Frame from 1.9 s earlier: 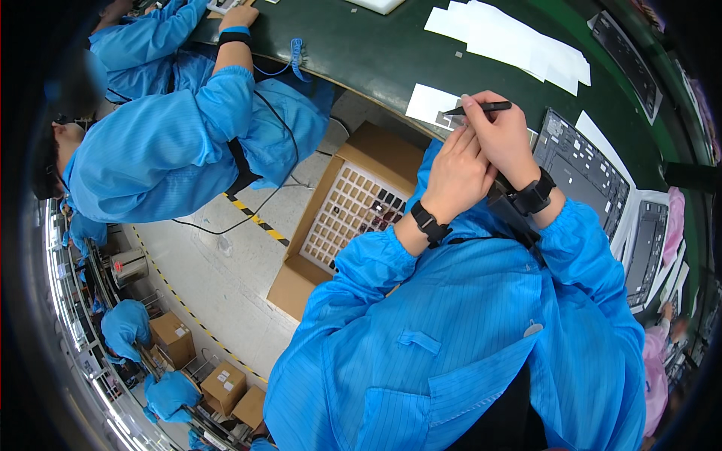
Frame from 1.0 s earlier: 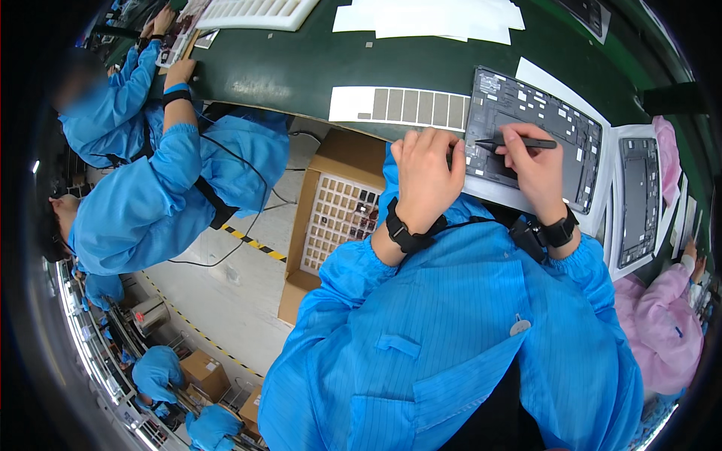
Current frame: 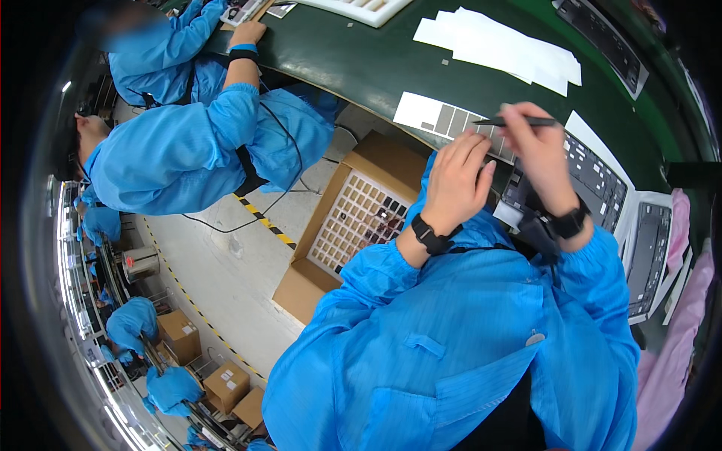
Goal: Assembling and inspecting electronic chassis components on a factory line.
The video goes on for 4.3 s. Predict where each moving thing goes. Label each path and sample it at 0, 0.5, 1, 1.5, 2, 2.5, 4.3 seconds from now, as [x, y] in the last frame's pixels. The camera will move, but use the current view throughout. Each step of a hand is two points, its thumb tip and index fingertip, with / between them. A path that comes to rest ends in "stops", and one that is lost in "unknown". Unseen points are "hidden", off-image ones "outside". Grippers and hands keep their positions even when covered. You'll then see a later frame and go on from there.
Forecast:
black tweezers: [516, 122] [469, 107] [470, 104] [470, 102] [493, 93] [638, 169] [625, 250]
left hand: [494, 165]/[492, 150] [488, 168]/[488, 146] [491, 167]/[491, 143] [489, 167]/[491, 140] [488, 169]/[490, 143] [500, 163]/[507, 151] [604, 238]/[610, 215]
right hand: [512, 112]/[505, 121] [460, 97]/[461, 111] [461, 97]/[461, 108] [457, 99]/[451, 100] [483, 85]/[474, 86] [635, 155]/[624, 145] [626, 239]/[624, 235]

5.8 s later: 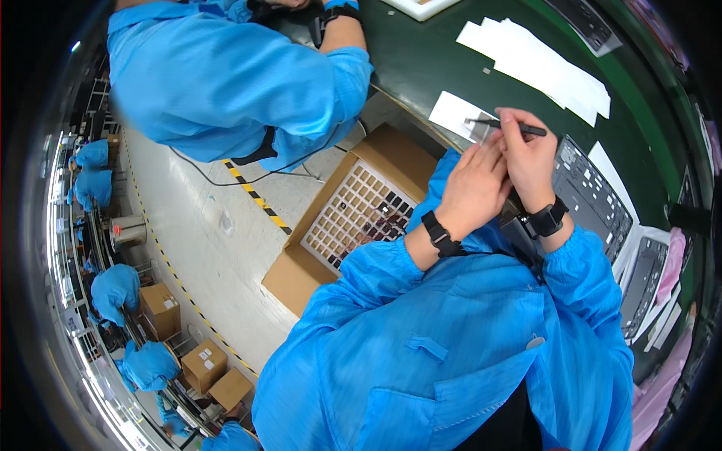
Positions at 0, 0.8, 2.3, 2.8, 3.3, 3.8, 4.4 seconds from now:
black tweezers: [510, 126] [615, 274] [608, 264] [608, 264] [612, 268] stops
dark tablet chassis on white sheet: [584, 203] [584, 203] [579, 211] [574, 213] [591, 201] [645, 46] [598, 55]
small gray sticker: [468, 122] [598, 263] hidden hidden hidden hidden hidden
left hand: [507, 181]/[509, 151] [585, 279]/[599, 265] [535, 166]/[518, 160] [530, 173]/[513, 179] [568, 153]/[565, 143] unknown
right hand: [504, 115]/[498, 112] [616, 267]/[613, 261] [604, 263]/[612, 254] [601, 269]/[608, 260] [606, 271]/[612, 262] [603, 269]/[609, 262] [601, 272]/[606, 265]

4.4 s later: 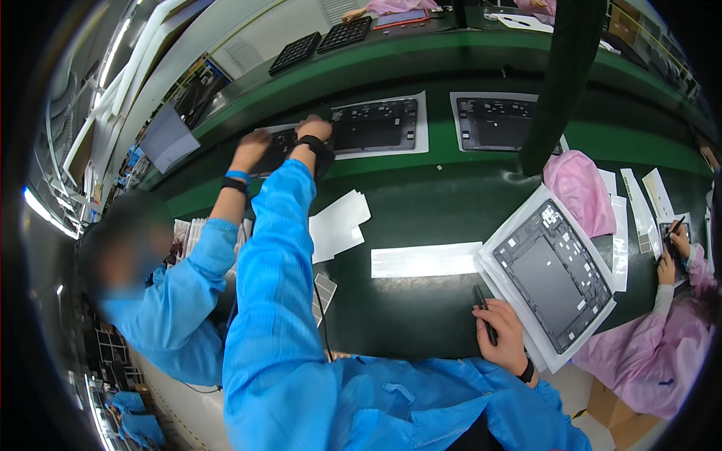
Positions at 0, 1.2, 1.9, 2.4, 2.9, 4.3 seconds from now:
black tweezers: [486, 315] [515, 320] [478, 306] [483, 296] [313, 311] [338, 309]
dark tablet chassis on white sheet: [372, 126] [342, 130] stops
dark tablet chassis on white sheet: [504, 124] [368, 248] [374, 312] stops
white strip of gray stickers: [320, 299] hidden [308, 317] [309, 322] [310, 321] [305, 326]
left hand: [326, 122]/[317, 122] [286, 234]/[297, 243] [320, 327]/[304, 312] [321, 324]/[313, 308] [308, 328]/[291, 315] [313, 330]/[293, 317]
right hand: [482, 322]/[478, 315] [508, 313]/[506, 301] [476, 304]/[468, 294] [485, 296]/[478, 282] [306, 311]/[310, 313] [331, 307]/[330, 304]

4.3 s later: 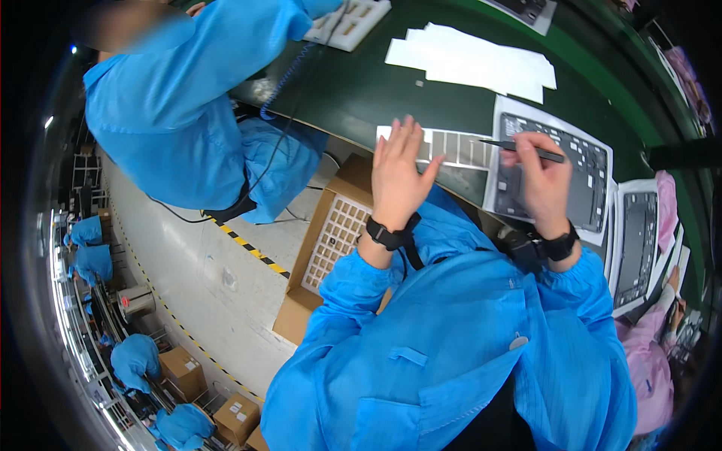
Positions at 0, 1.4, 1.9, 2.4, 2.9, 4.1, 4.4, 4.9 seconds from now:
black tweezers: [522, 149] [552, 208] [542, 206] [538, 207] [537, 213] [566, 207] [576, 194] [579, 194]
small gray sticker: hidden [509, 201] [497, 200] [492, 198] [489, 206] [515, 179] [515, 122] [481, 93]
left hand: [436, 157]/[418, 128] [499, 202]/[505, 200] [487, 199]/[490, 201] [483, 198]/[485, 196] [479, 204]/[480, 203] [513, 181]/[511, 178] [511, 121]/[508, 125] [443, 76]/[439, 79]
right hand: [520, 141]/[511, 138] [558, 202]/[548, 200] [546, 201]/[536, 197] [541, 203]/[531, 198] [539, 209]/[528, 204] [566, 204]/[558, 197] [576, 199]/[564, 184] [586, 195]/[572, 183]

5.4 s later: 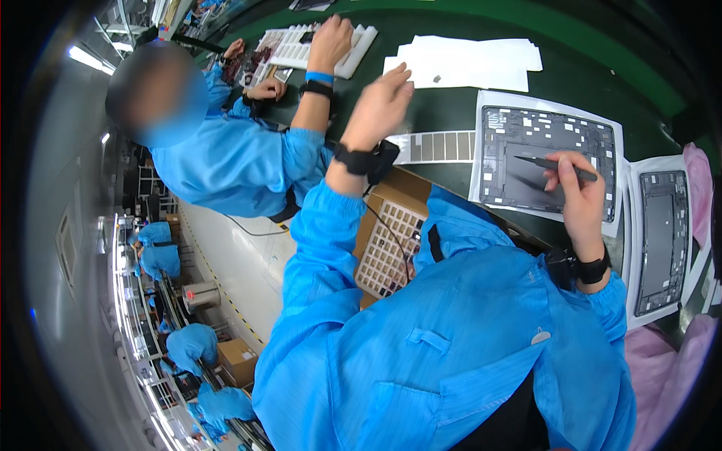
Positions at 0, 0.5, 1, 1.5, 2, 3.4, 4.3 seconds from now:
black tweezers: [557, 167] [442, 129] [441, 127] [539, 151] [528, 161] [468, 116] [442, 127]
left hand: [411, 87]/[406, 69] [418, 169]/[411, 145] unknown
right hand: [561, 159]/[548, 159] [435, 122]/[439, 129] [434, 121]/[435, 119] [542, 141]/[534, 138] [524, 152]/[521, 156] [463, 107]/[462, 113] [435, 122]/[439, 128]

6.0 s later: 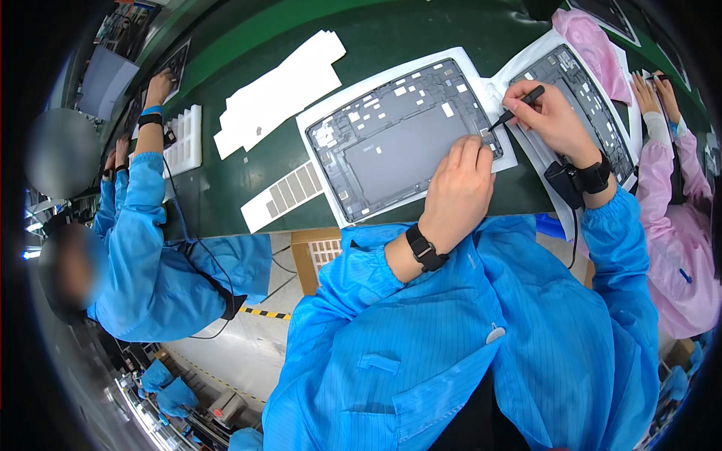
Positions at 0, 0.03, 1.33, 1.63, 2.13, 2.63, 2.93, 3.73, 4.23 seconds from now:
black tweezers: [517, 108] [516, 109] [427, 84] [278, 177] [288, 170] stops
left hand: [488, 177]/[488, 152] [488, 177]/[488, 152] [447, 202]/[437, 186] [277, 220]/[258, 209] unknown
right hand: [508, 103]/[506, 104] [508, 103]/[506, 104] [420, 65]/[413, 73] [265, 174]/[276, 179] [276, 165]/[288, 169] [274, 171]/[286, 173] [280, 164]/[281, 164] [273, 171]/[285, 170] [277, 165]/[278, 164]

